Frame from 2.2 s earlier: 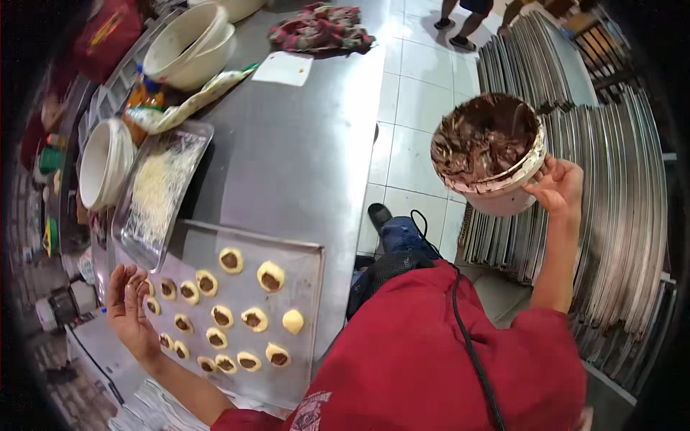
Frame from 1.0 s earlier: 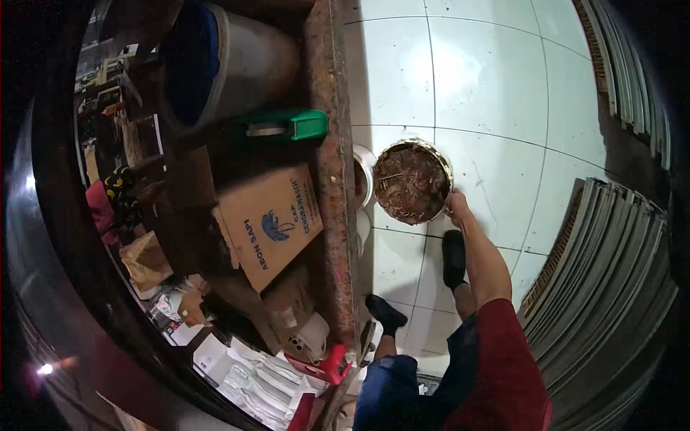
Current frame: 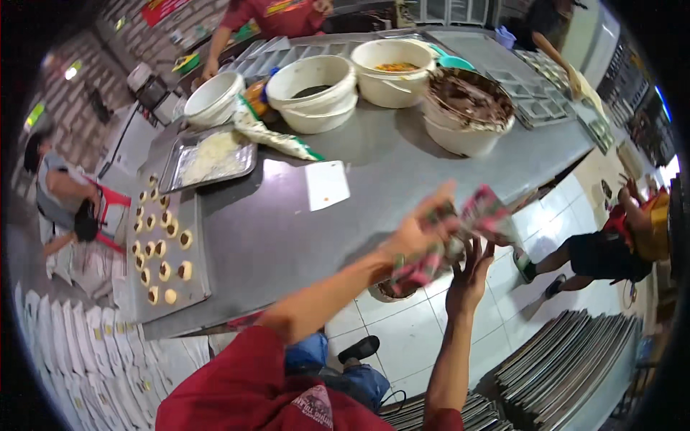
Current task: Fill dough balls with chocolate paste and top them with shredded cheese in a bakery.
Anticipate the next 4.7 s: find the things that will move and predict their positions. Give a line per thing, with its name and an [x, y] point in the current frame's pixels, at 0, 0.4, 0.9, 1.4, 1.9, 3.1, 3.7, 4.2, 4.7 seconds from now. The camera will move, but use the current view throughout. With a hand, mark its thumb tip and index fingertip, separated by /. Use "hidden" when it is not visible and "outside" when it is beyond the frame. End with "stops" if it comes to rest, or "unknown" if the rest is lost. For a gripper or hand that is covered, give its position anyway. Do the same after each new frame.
pink plaid cloth: [451, 235] [360, 225] [334, 228] [418, 155] stops
white and green pouch: [272, 136] [272, 136] [272, 136] [279, 143] [223, 130] [179, 239] [148, 239] [177, 240] [170, 251]
orange filling bags with blue edges: [257, 97] [257, 97] [257, 97] [257, 97] [257, 97] [252, 93] [244, 111] [243, 118] [248, 149]
steel tray of shredded cheese: [209, 158] [209, 158] [209, 158] [209, 158] [211, 152] [219, 189] stops
left hand: [453, 224]/[449, 190] [314, 171]/[334, 167] [279, 196]/[299, 192] [251, 127]/[243, 126] [215, 122]/[207, 119] [131, 237]/[133, 234] [149, 239]/[143, 236] [153, 233]/[154, 226] [149, 248]/[148, 239]
right hand: [474, 257]/[473, 240] [284, 229]/[315, 200] [280, 190]/[298, 187] [337, 139]/[339, 129] [264, 117]/[277, 115] [261, 92]/[267, 94] [254, 78]/[262, 80] [237, 87]/[245, 85] [263, 118]/[264, 117]

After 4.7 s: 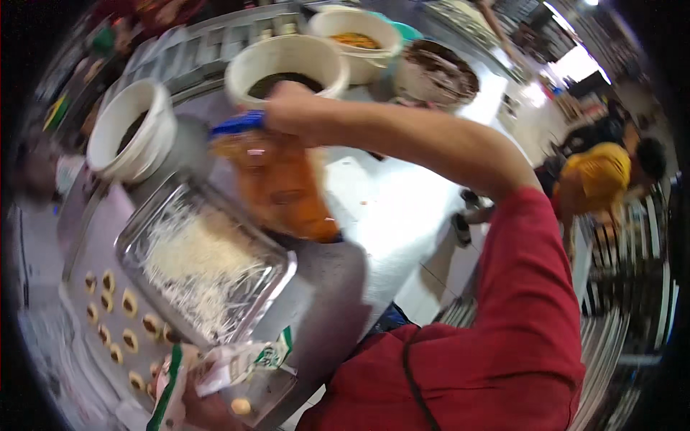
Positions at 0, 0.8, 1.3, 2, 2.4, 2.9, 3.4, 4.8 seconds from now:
white and green pouch: [219, 370] [223, 351] [226, 353] [242, 339] [247, 350] [256, 367] [268, 387] [363, 331]
orange filling bags with blue edges: [278, 178] [312, 188] [312, 185] [377, 187] [384, 189] [369, 190] [451, 184] [450, 319]
left hand: [181, 385]/[170, 376] [184, 351]/[180, 343] [181, 355]/[174, 345] [181, 328]/[177, 321] [171, 340]/[157, 326] [195, 357]/[187, 347] outside/[155, 407] [358, 332]/[360, 320]
right hand: [259, 124]/[258, 122] [348, 153]/[359, 141] [334, 130]/[328, 131] [407, 146]/[402, 141] [410, 171]/[415, 150] [390, 158]/[394, 150] [495, 139]/[469, 148] [452, 325]/[451, 326]

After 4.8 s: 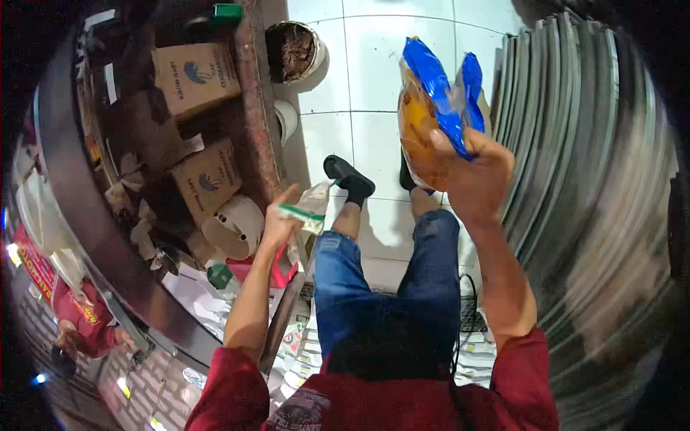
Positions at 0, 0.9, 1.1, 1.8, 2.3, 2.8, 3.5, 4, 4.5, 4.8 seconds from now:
white and green pouch: [307, 207] [312, 140] [345, 145] [300, 196] [271, 171] [313, 132] [313, 132] hidden hidden hidden
orange filling bags with blue edges: [437, 116] [392, 142] [391, 137] [293, 119] [313, 115] [313, 115] [313, 115] hidden hidden hidden
steel tray of shredded cheese: [114, 297] [114, 297] [114, 297] [114, 297] [114, 297] [114, 297] [114, 297] [114, 297] [123, 274] [114, 271]
small white plastic bucket: [284, 122] [289, 112] [300, 118] [314, 118] [314, 118] [314, 118] [314, 118] hidden hidden hidden
left hand: [297, 215]/[297, 191] [309, 140]/[304, 134] [339, 149]/[330, 135] [304, 208]/[296, 193] [265, 179]/[262, 175] [317, 183]/[329, 183] [346, 282]/[348, 280] [164, 324]/[163, 310] [136, 318]/[139, 315] [130, 308]/[134, 309]
right hand: [437, 141]/[440, 141] [404, 160]/[407, 156] [403, 155]/[413, 164] [294, 130]/[295, 129] [415, 151]/[418, 153] [431, 161]/[434, 151] [186, 52]/[226, 35] [422, 91]/[418, 74] [35, 170]/[38, 151] unknown

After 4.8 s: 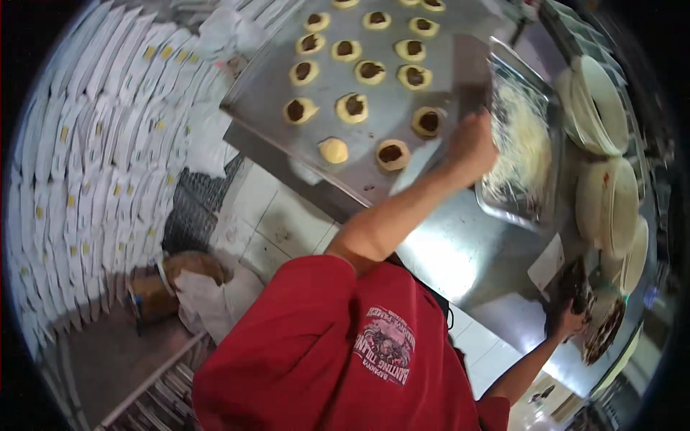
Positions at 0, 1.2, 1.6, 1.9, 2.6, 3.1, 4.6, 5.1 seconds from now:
steel tray of shredded cheese: [520, 138] [521, 177] stops
round dough piece: [333, 151] [585, 276] [588, 313] [525, 254] [514, 230] [593, 279] [514, 273] [482, 247]
left hand: [490, 144]/[484, 129] [563, 267]/[567, 251] [562, 299]/[566, 280] [501, 238]/[509, 221] [490, 217]/[494, 193] [581, 262]/[587, 242] [486, 270]/[500, 238] [463, 241]/[474, 211]
right hand: [571, 301]/[582, 306] [600, 282]/[616, 272] [595, 295]/[591, 279] [616, 344]/[618, 343] [606, 351]/[605, 351] [610, 348]/[611, 342] [566, 235]/[577, 211] [494, 197]/[505, 180]

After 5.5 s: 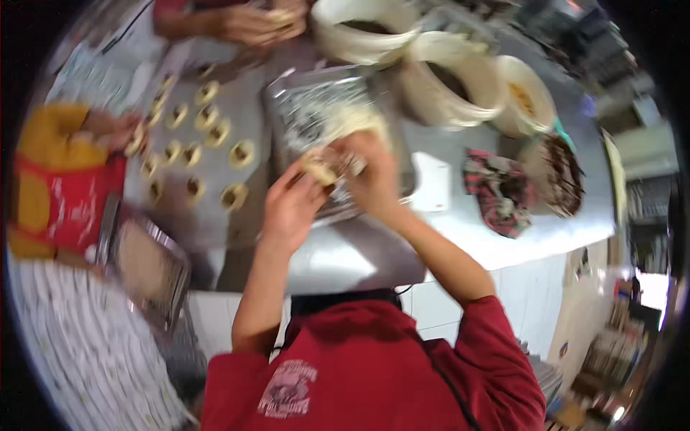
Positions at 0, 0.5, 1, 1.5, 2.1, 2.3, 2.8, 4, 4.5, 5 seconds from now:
round dough piece: [321, 168] [338, 153] [321, 209] [337, 220] [334, 221] [329, 224] [239, 247] [239, 211] stops
dough piece with chocolate filling: [234, 196] [234, 196] [234, 196] [234, 196] [234, 196] [234, 196] [234, 196] [309, 195] [283, 203] [292, 188]
left hand: [307, 175]/[313, 155] [305, 157]/[329, 146] [333, 183]/[355, 193] [335, 186]/[345, 183] [322, 198]/[339, 189] [313, 208]/[333, 195] [236, 237]/[254, 221] [252, 216]/[244, 200] [253, 191]/[284, 193] [273, 187]/[286, 180]
right hand: [337, 159]/[336, 148] [341, 162]/[361, 117] [334, 214]/[329, 194] [335, 221]/[348, 202] [337, 225]/[348, 206] [343, 223]/[349, 209] [273, 248]/[257, 236] [353, 151]/[316, 176] [305, 192]/[314, 164] [351, 127]/[352, 118]

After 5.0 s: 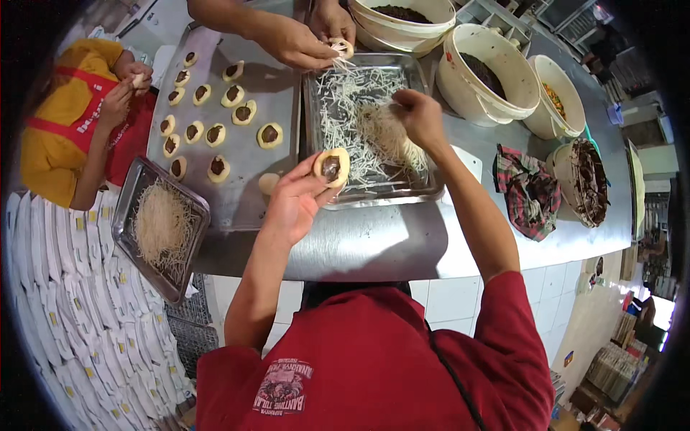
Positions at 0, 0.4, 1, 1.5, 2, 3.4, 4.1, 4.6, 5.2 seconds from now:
dough piece with chocolate filling: [331, 167] [376, 140] [374, 151] [375, 160] [348, 178] [240, 182] [245, 184] stops
dough piece with chocolate filling: [270, 135] [270, 135] [270, 135] [270, 135] [270, 135] [270, 135] [274, 161] [313, 156] [342, 146]
left hand: [313, 167]/[326, 158] [365, 150]/[372, 132] [322, 142]/[355, 136] [339, 149]/[357, 140] [336, 154]/[356, 148] [249, 179]/[245, 169] [237, 142]/[269, 140] [293, 144]/[308, 141] [331, 152]/[341, 136]
right hand: [393, 108]/[395, 98] [391, 129]/[394, 112] [393, 162]/[405, 125] [382, 159]/[385, 147] [353, 189]/[362, 166] [286, 123]/[286, 108] [274, 135]/[279, 130] [372, 142]/[369, 132] [362, 151]/[363, 132]

